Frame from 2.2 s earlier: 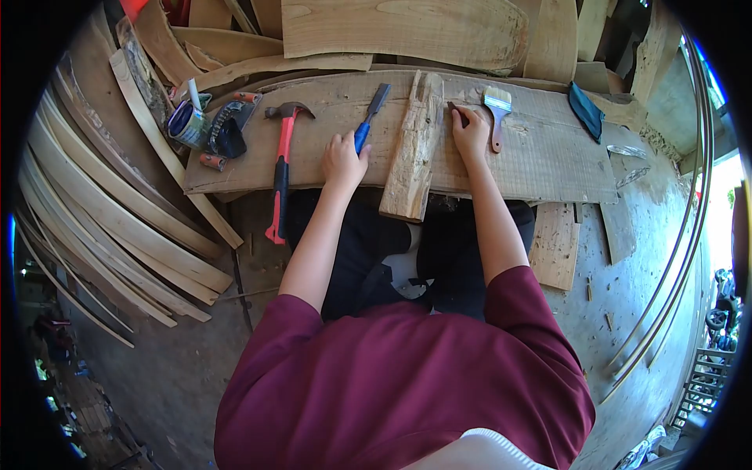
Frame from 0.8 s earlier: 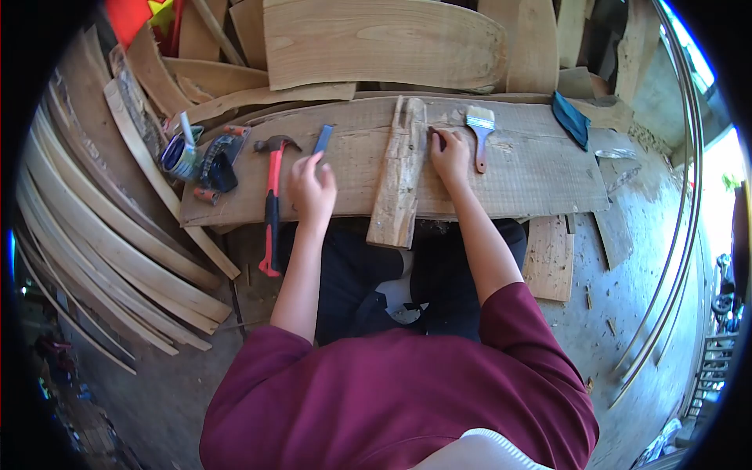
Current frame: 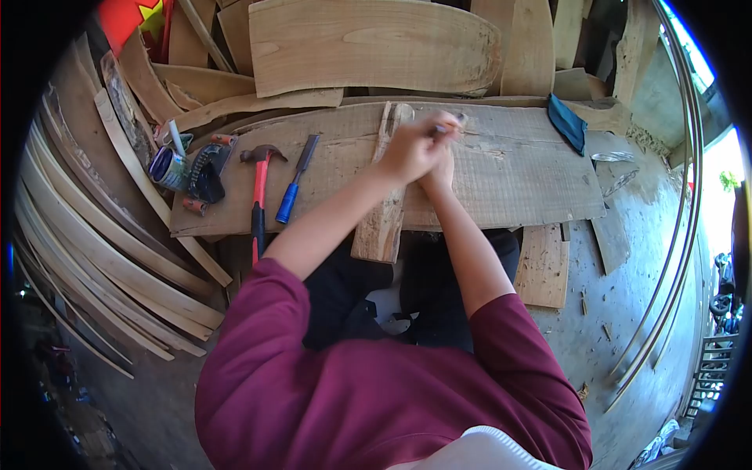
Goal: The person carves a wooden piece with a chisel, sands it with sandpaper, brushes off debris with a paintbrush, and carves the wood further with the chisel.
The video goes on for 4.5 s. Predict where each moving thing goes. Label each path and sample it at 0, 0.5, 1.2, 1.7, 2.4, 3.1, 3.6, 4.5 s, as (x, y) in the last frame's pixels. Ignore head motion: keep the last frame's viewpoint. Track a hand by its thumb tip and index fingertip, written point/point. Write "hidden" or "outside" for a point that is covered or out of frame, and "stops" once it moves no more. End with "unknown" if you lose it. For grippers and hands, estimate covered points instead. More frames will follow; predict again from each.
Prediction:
blue-handled chisel: (297, 179) (297, 179) (297, 179) (297, 179) (297, 179) (297, 179) (315, 175) (417, 204)
wooden-handled paintbrush: (447, 125) (337, 207) (321, 168) (333, 116) (385, 104) (354, 133) stops
left hand: (455, 137)/(455, 127) (327, 215)/(336, 211) (321, 165)/(322, 162) (335, 111)/(340, 105) (384, 105)/(394, 100) (309, 154)/(311, 128) (321, 185)/(314, 176) (391, 195)/(387, 177)
right hand: (416, 147)/(423, 136) (420, 143)/(425, 143) (419, 145)/(425, 143) (420, 143)/(425, 141) (423, 142)/(428, 141) (424, 144)/(428, 141) (423, 140)/(428, 132) (424, 196)/(415, 194)

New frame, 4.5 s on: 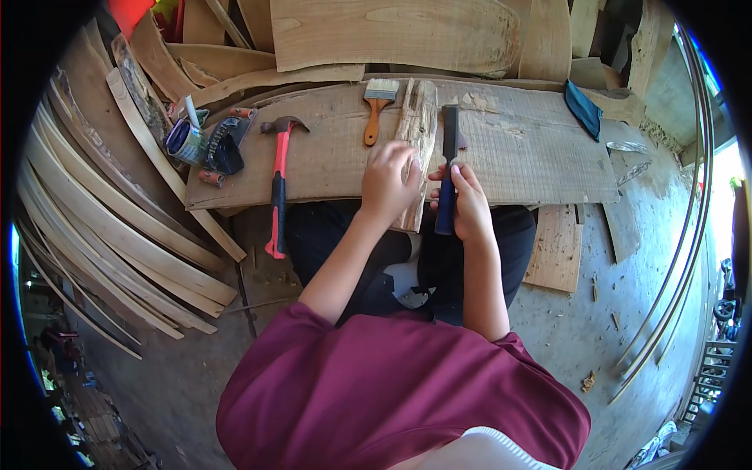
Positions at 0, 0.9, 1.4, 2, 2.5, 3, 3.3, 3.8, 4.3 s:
blue-handled chisel: (449, 168) (433, 153) (444, 140) (439, 147) (430, 136) (426, 104) stops
rough wooden piece: (416, 150) (413, 154) (414, 151) (411, 151) (411, 150) (414, 125) stops
left hand: (417, 164)/(413, 147) (424, 177)/(409, 137) (424, 177)/(409, 138) (422, 175)/(405, 137) (422, 176)/(406, 137) (429, 143)/(411, 110) (431, 138)/(410, 104) stops
right hand: (450, 166)/(441, 165) (437, 181)/(444, 166) (450, 164)/(458, 150) (445, 172)/(452, 165) (437, 160)/(443, 148) (432, 125)/(438, 114) (433, 121)/(438, 111) stops

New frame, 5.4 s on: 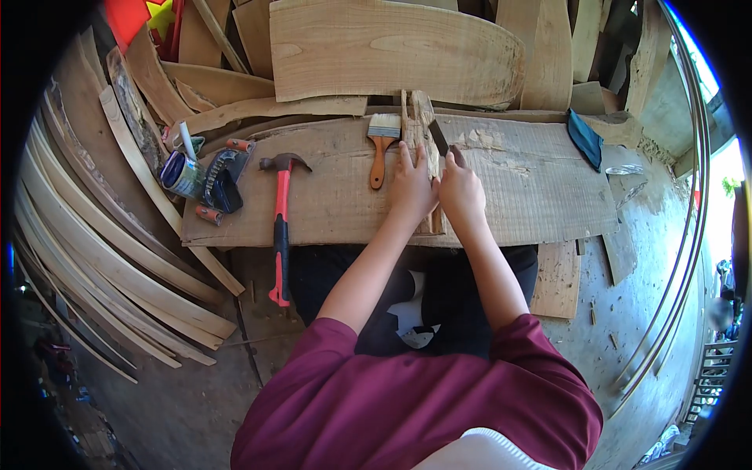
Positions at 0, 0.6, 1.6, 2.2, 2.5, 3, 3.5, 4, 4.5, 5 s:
right hand: (447, 175)/(452, 157) (447, 180)/(453, 163) (445, 163)/(448, 154) (444, 161)/(445, 152) (447, 165)/(448, 155) (444, 157)/(446, 148) (441, 156)/(444, 146) (443, 157)/(447, 150) (441, 157)/(440, 149) (447, 161)/(446, 154)

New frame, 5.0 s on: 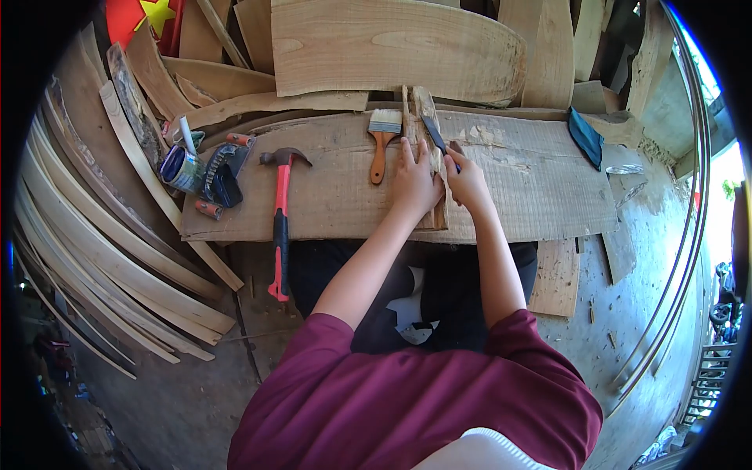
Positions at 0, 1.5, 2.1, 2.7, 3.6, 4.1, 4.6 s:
right hand: (447, 157)/(447, 150) (441, 152)/(442, 144) (445, 164)/(450, 153) (454, 172)/(459, 157) (448, 152)/(449, 143) (444, 154)/(447, 144) (457, 158)/(459, 153)

